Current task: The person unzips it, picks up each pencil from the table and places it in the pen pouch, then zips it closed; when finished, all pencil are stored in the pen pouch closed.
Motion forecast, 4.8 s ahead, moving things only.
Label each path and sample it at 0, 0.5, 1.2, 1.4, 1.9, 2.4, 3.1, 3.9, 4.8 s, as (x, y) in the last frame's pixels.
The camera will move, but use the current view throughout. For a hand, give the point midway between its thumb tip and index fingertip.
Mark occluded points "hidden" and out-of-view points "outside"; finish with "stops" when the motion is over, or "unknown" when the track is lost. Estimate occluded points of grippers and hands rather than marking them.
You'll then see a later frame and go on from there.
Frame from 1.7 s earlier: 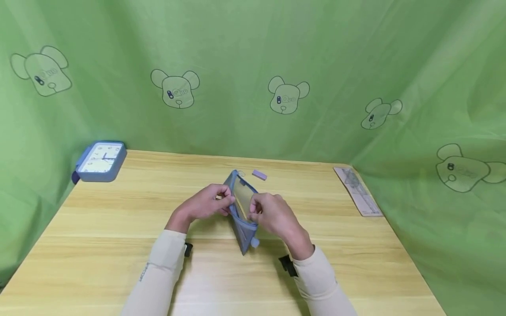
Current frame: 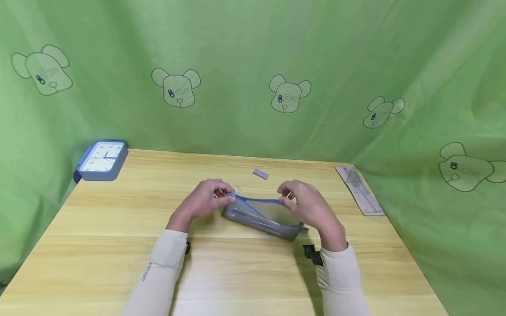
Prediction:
left hand: (247, 199) (254, 204) (256, 210) (256, 210) (255, 210) (249, 205) (240, 202) (242, 201) (239, 193)
right hand: (290, 196) (267, 195) (256, 204) (256, 205) (260, 210) (273, 208) (316, 205) (295, 201) (278, 207)

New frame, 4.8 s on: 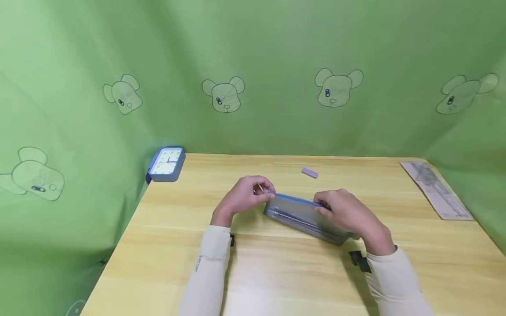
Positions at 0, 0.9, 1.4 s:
blue mesh pen pouch: (307, 219) (298, 229) (301, 232)
right hand: (327, 209) (328, 220) (332, 209)

